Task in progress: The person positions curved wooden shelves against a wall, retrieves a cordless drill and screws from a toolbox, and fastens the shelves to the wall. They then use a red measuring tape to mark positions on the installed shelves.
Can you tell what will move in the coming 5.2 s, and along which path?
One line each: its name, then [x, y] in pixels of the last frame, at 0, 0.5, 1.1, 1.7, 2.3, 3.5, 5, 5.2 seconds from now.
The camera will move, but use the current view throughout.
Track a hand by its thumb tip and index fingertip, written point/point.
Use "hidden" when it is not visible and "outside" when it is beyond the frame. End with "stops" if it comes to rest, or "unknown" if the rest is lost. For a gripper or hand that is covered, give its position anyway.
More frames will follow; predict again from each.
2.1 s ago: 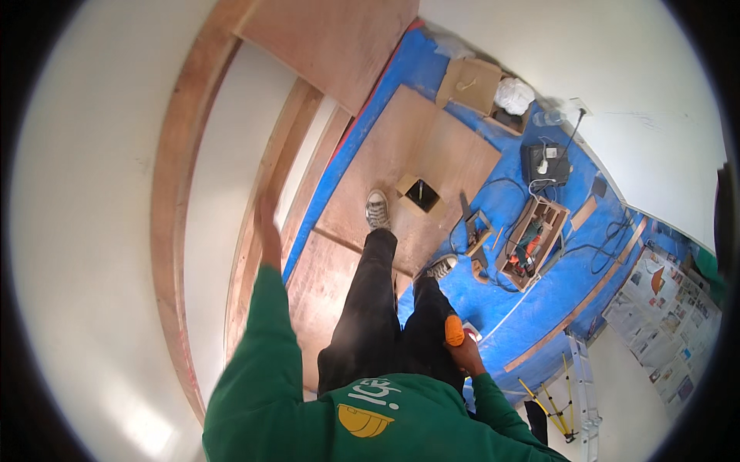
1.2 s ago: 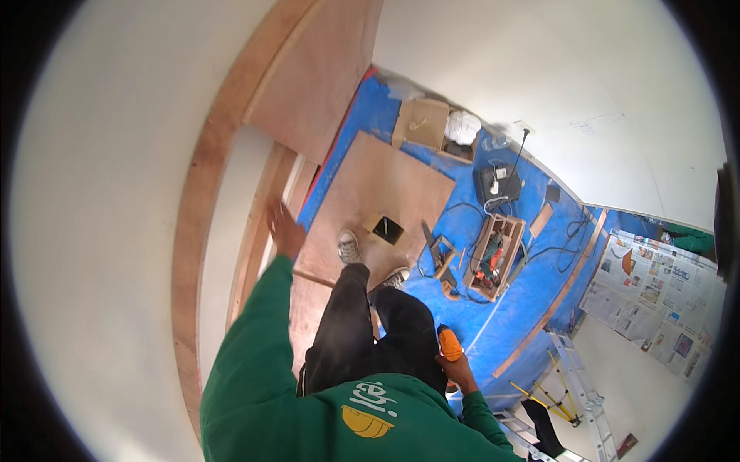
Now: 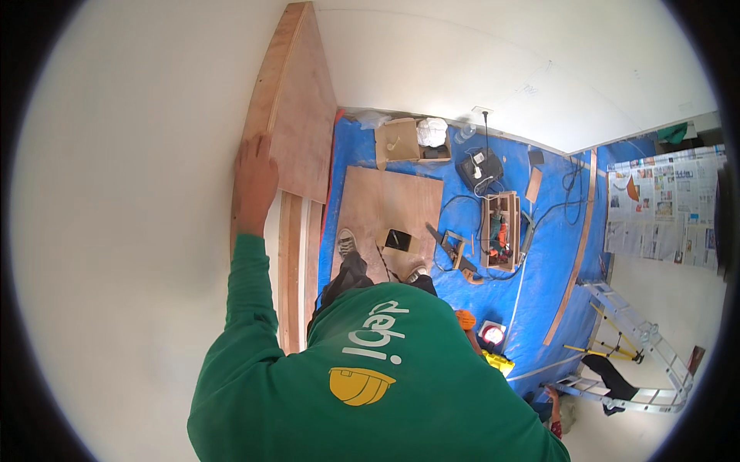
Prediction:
orange cordless drill: [465, 319] [450, 314] hidden hidden [459, 314] [447, 320] [419, 330] [419, 328]
left hand: [270, 159]/[264, 134] [269, 161]/[267, 133] [268, 156]/[262, 131] [285, 196]/[287, 189] [259, 166]/[262, 167] [384, 268]/[381, 267] [397, 239]/[396, 242] [391, 244]/[391, 245]
right hand: [451, 312]/[452, 312] [436, 308]/[437, 307] [436, 317]/[438, 316] [439, 321]/[440, 320] [442, 313]/[443, 312] [441, 329]/[448, 326] [423, 329]/[430, 323] [422, 328]/[428, 323]

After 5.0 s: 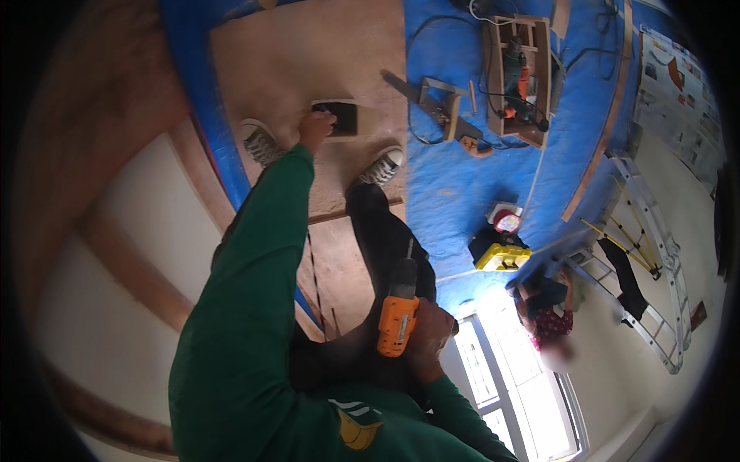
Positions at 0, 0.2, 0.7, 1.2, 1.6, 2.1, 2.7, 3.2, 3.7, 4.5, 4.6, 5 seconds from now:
orange cordless drill: [398, 319] [398, 315] [395, 265] [400, 256] [371, 169] outside hidden hidden hidden hidden hidden hidden
left hand: [335, 113]/[336, 116] [325, 126]/[325, 128] [164, 243]/[163, 230] [127, 185]/[132, 179] [158, 195]/[151, 185] [129, 177]/[161, 178] [102, 202]/[107, 196] [310, 192]/[312, 197] [285, 177]/[279, 181] [84, 178]/[95, 151] [51, 179]/[71, 144] unknown
right hand: [405, 313]/[417, 301] [403, 312]/[413, 304] [411, 276]/[419, 264] [395, 281]/[416, 271] [370, 215]/[408, 185] [134, 0]/outside unknown

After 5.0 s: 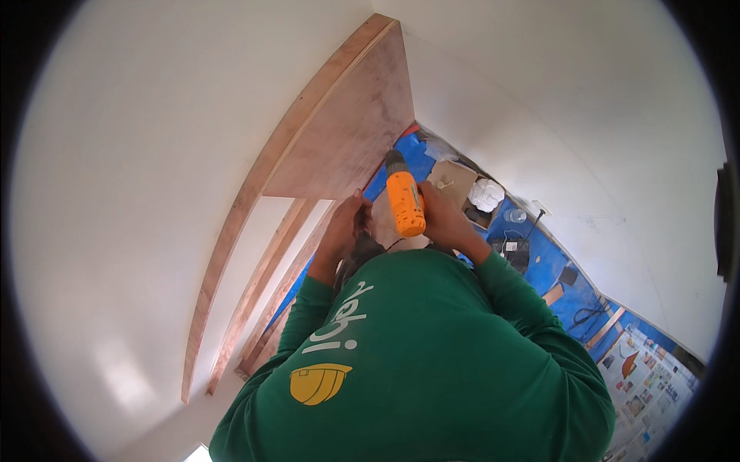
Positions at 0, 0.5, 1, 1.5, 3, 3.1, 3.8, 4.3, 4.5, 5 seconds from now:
orange cordless drill: [404, 199] [344, 236] [350, 254] [377, 272] [390, 312] [394, 312] [369, 349] [332, 367] [329, 373] [328, 363]
left hand: [355, 194]/[369, 204] [303, 218]/[316, 228] [347, 234]/[356, 249] [381, 253]/[383, 263] [328, 271]/[337, 268] [326, 276]/[335, 272] [302, 273]/[309, 274] [336, 295]/[342, 291] [338, 303]/[343, 301] [310, 265]/[319, 263]
right hand: [409, 214]/[416, 193] [353, 251]/[365, 237] [353, 276]/[365, 269] [384, 293]/[393, 284] [391, 329]/[405, 326] [395, 329]/[409, 325] [365, 363]/[378, 362] [329, 379]/[339, 380] [323, 384]/[334, 385] [314, 362]/[326, 355]

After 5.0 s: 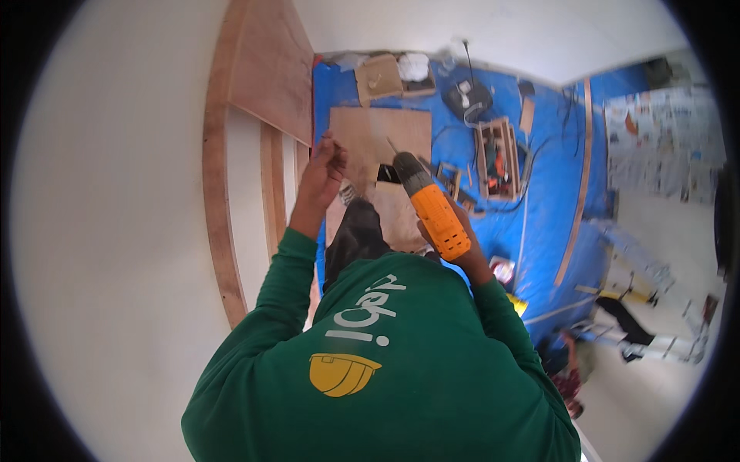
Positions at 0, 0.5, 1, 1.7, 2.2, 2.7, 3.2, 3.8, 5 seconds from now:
orange cordless drill: [434, 211] [347, 107] [339, 62] [318, 64] [320, 68] [322, 71] [323, 73] [323, 95] [324, 116]
left hand: [326, 144]/[332, 138] [258, 100]/[261, 95] [248, 107]/[247, 103] [244, 108]/[242, 104] [245, 109]/[242, 104] [245, 108]/[242, 104] [244, 108]/[243, 104] [243, 116]/[241, 112] [235, 112]/[236, 110]
right hand: [418, 230]/[423, 205] [328, 131]/[332, 126] [341, 85]/[337, 82] [325, 79]/[309, 71] [327, 81]/[315, 73] [327, 75]/[317, 71] [327, 76]/[316, 72] [329, 95]/[311, 86] [318, 121]/[313, 118]

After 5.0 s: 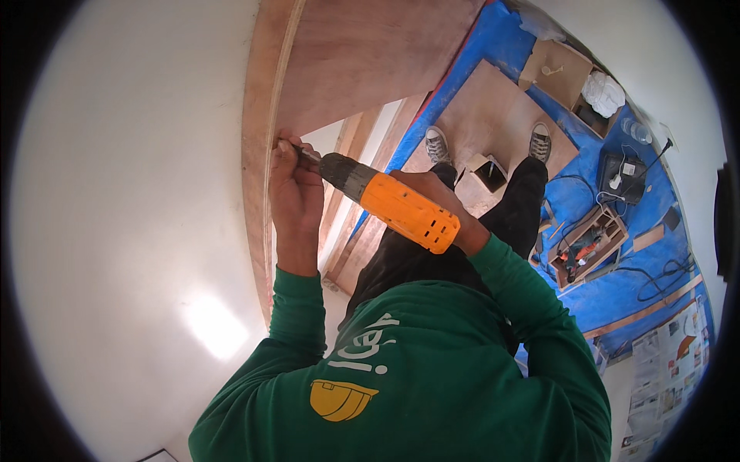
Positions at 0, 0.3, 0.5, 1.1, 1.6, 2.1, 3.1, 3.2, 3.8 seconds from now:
orange cordless drill: [399, 208] [402, 213] [402, 213] [401, 214] [390, 207] [489, 198] [537, 212] [536, 210] [511, 157]
black screw: [297, 149] [297, 147] [295, 146] [294, 146] [293, 144] [302, 128] [319, 98] [319, 98] hidden
left hand: [283, 143]/[287, 133] [282, 142]/[289, 132] [282, 141]/[290, 132] [281, 142]/[292, 132] [280, 140]/[291, 131] [277, 147]/[297, 121] [344, 136]/[330, 119] [346, 139]/[331, 123] [467, 255]/[455, 245]
right hand: [384, 217]/[386, 197] [380, 220]/[387, 201] [380, 219]/[386, 200] [382, 216]/[386, 200] [384, 217]/[383, 195] [475, 218]/[467, 190] [520, 235]/[524, 218] [521, 233]/[525, 214] [521, 170]/[518, 151]

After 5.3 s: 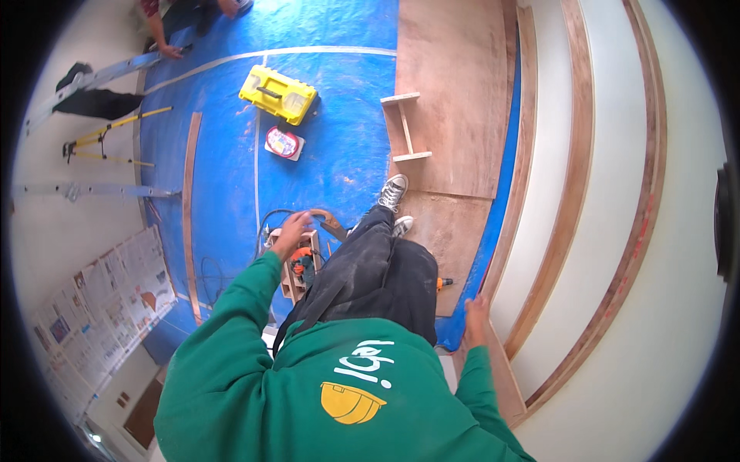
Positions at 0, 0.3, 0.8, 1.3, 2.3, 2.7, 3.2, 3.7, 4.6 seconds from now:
black toolbox with yellow lid: [279, 95] [279, 95] [279, 95] [277, 94] [319, 99] [318, 102] [309, 101] [309, 104] [300, 103]
wooden-handled hammer: hidden hidden hidden hidden [269, 95] [276, 100] [267, 94] [282, 112] [276, 107]
left hand: [307, 215]/[310, 214] [263, 298]/[267, 299] [241, 209]/[247, 210] [206, 161]/[210, 159] [258, 114]/[259, 113] [264, 91]/[263, 86] [284, 103]/[289, 99] [315, 120]/[313, 125] [307, 110]/[308, 111]
right hand: [466, 302]/[478, 295] [515, 211]/[522, 201] [356, 179]/[368, 167] [269, 98]/[280, 90] [305, 58]/[314, 60] [306, 57]/[317, 58] [298, 57]/[308, 58] [294, 57]/[306, 58] [294, 64]/[302, 65]

